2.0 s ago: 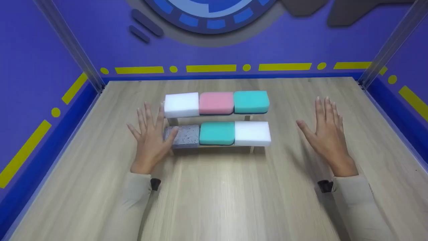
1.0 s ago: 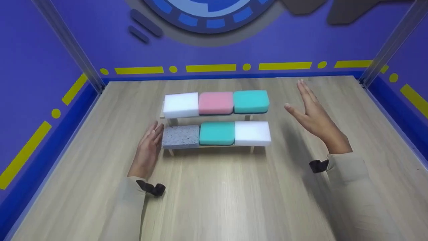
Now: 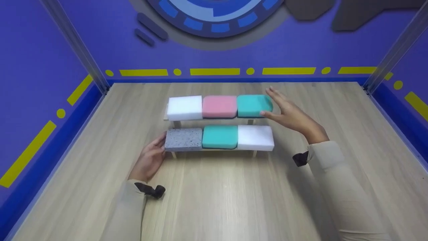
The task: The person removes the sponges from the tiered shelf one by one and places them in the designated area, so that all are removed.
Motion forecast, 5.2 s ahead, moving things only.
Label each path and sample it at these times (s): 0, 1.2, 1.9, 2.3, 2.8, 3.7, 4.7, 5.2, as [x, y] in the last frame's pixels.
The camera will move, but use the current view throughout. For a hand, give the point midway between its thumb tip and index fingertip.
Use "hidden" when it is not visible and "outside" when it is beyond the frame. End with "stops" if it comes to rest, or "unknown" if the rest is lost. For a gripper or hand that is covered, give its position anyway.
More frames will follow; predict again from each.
teal sponge: [255, 106] [255, 105] [259, 106] [264, 104] [271, 104] [283, 111] [285, 121] [286, 124]

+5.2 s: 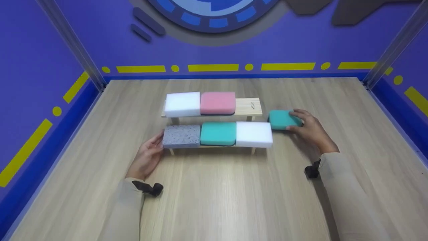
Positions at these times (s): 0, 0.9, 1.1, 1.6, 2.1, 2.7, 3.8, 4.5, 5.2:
right hand: [291, 122] [291, 125] [291, 125] [291, 124] [293, 119] [288, 112] [259, 101] [244, 99] [233, 101]

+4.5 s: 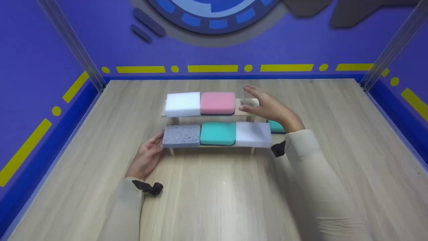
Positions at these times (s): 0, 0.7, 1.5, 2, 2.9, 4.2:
pink sponge: [218, 103] [218, 103] [218, 103] [219, 103] [228, 101] [246, 98]
right hand: [243, 100] [233, 102] [228, 105] [230, 106] [240, 103] [258, 100]

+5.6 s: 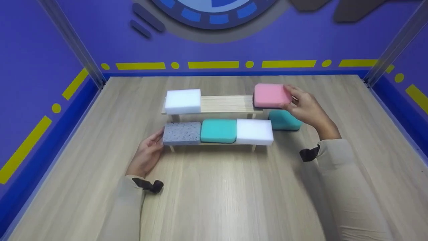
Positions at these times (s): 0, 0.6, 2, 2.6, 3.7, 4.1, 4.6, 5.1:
pink sponge: [272, 96] [283, 97] [302, 103] [309, 107] [319, 110] [320, 112] [320, 115] [320, 119]
right hand: [285, 98] [295, 99] [314, 104] [322, 108] [331, 112] [332, 113] [331, 116] [330, 119]

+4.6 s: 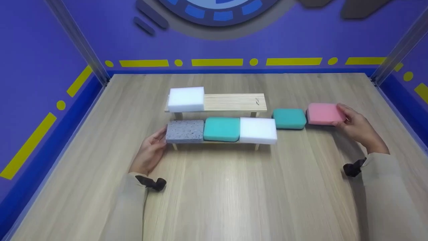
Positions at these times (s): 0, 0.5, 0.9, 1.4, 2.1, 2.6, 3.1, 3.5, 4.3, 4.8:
pink sponge: [326, 114] [325, 118] [325, 118] [322, 117] [319, 120] stops
right hand: [337, 115] [336, 118] [334, 119] [333, 121] [333, 117] [331, 111] [322, 103] [310, 101] [289, 98] [274, 98]

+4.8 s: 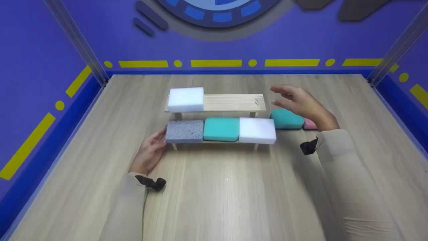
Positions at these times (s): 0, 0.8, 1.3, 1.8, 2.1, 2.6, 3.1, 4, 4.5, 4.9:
white sponge: [186, 99] [186, 99] [186, 99] [186, 99] [186, 99] [186, 99] [186, 99] [188, 101] [190, 101] [196, 100]
right hand: [273, 98] [246, 95] [232, 95] [219, 96] [211, 98] [201, 102] [198, 103] [201, 105] [204, 104] [209, 103]

